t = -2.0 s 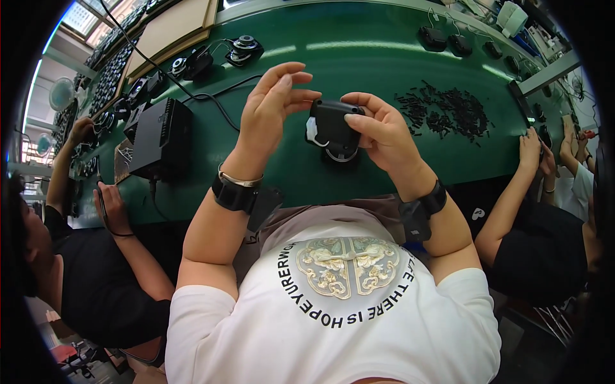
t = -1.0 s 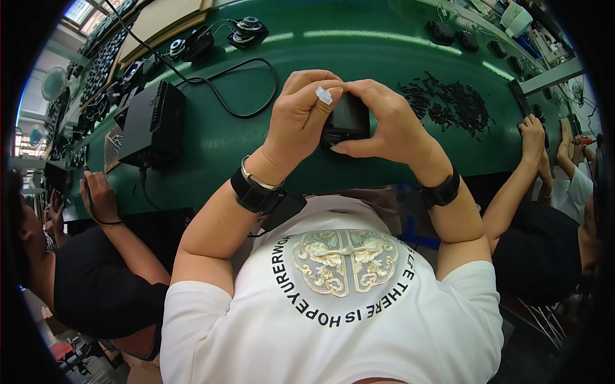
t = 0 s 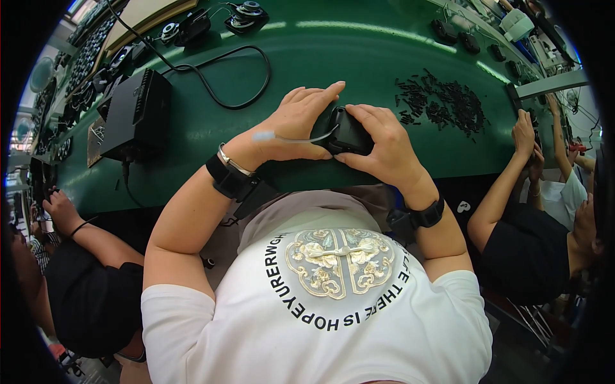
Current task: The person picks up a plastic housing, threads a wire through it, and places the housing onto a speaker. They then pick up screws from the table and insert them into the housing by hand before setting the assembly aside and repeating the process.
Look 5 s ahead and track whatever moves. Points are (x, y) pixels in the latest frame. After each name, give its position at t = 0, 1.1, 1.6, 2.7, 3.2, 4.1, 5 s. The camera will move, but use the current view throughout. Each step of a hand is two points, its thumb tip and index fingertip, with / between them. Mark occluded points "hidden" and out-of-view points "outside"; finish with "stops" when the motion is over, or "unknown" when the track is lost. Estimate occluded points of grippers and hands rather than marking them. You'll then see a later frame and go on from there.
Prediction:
black plastic housing: (350, 132) (335, 135) (343, 136) hidden (347, 135) stops
small black screw: hidden hidden hidden hidden hidden (388, 119) (369, 145)
left hand: (329, 146)/(344, 86) (344, 157)/(349, 125) (335, 159)/(352, 128) unknown
right hand: (344, 154)/(350, 107) (335, 152)/(350, 113) (388, 96)/(394, 95) (365, 111)/(364, 107) (398, 103)/(402, 102) (387, 128)/(392, 119) (378, 141)/(381, 136)

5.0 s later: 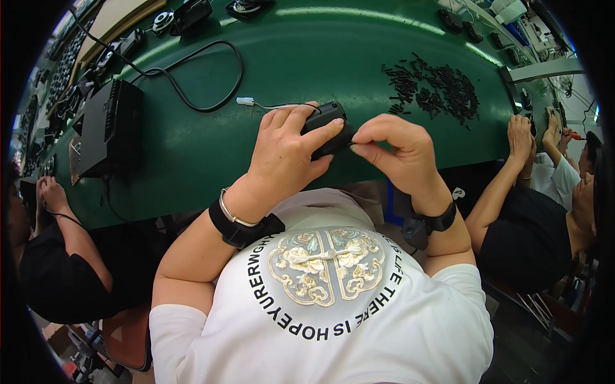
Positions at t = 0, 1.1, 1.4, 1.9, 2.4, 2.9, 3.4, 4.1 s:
black plastic housing: (328, 130) (328, 131) (329, 129) (322, 132) (321, 131) (341, 29) outside outside
left hand: (322, 155)/(340, 124) (319, 155)/(339, 124) (319, 154)/(339, 124) (323, 156)/(338, 129) (325, 158)/(338, 131) (313, 63)/(338, 29) outside outside
right hand: (362, 139)/(364, 133) (397, 118)/(404, 111) (408, 114)/(409, 111) (308, 114)/(311, 110) (312, 113)/(314, 106) (420, 143)/(423, 146) (409, 159)/(413, 164) (418, 12)/(424, 13)

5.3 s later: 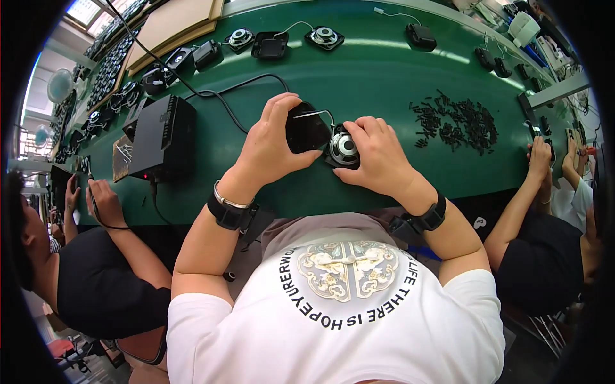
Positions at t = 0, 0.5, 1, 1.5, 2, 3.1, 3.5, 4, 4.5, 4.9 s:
black plastic housing: (307, 129) (314, 145) (345, 139) (348, 145) (362, 144) (366, 159) (362, 165) (353, 165) (352, 162) (343, 169)
round speaker on black plate: (343, 148) (342, 166) (342, 168) (342, 171) (342, 175) (342, 175) (339, 181) (336, 173) hidden hidden
left hand: (313, 151)/(300, 101) (328, 169)/(303, 113) (329, 137)/(327, 108) (327, 120)/(324, 120) (339, 117)/(335, 115) (352, 157)/(351, 131) (341, 185)/(360, 123) (334, 186)/(355, 122) (338, 191)/(343, 154) (347, 193)/(353, 162)
right hand: (343, 171)/(348, 125) (328, 167)/(325, 140) (371, 140)/(342, 133) (344, 171)/(357, 111) (355, 181)/(352, 120) (361, 185)/(362, 134) (360, 191)/(360, 142) (352, 188)/(358, 142) (347, 184)/(358, 139) (372, 207)/(368, 140)

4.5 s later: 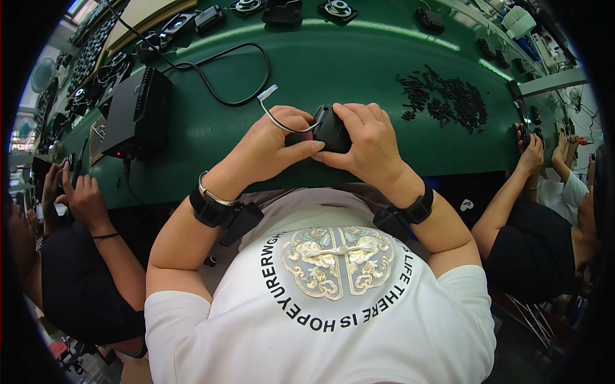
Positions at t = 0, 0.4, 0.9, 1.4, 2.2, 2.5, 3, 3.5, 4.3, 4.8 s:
black plastic housing: (332, 130) (324, 138) (316, 141) (316, 141) (312, 142) (316, 141) (320, 142) (322, 142) stops
small black screw: hidden hidden hidden hidden (394, 113) (348, 116) hidden hidden hidden hidden
left hand: (313, 159)/(321, 121) (323, 161)/(330, 129) (308, 165)/(323, 132) (306, 170)/(327, 138) (300, 169)/(325, 138) (306, 168)/(330, 138) (313, 167)/(334, 137) (313, 167)/(334, 137) (319, 164)/(337, 133) unknown
right hand: (325, 152)/(337, 106) (350, 177)/(348, 106) (339, 157)/(318, 106) (409, 117)/(410, 105) (400, 114)/(403, 113) (354, 110)/(358, 107) (340, 117)/(347, 111) (399, 109)/(401, 104) (344, 152)/(347, 145) (399, 98)/(406, 93)

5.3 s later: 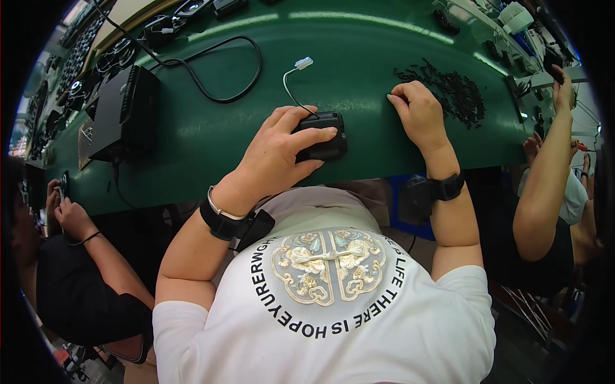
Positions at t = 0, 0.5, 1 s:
left hand: (310, 164)/(333, 131) (318, 158)/(332, 131) (323, 161)/(334, 132)
right hand: (394, 94)/(397, 93) (322, 166)/(326, 153) (315, 162)/(318, 155)

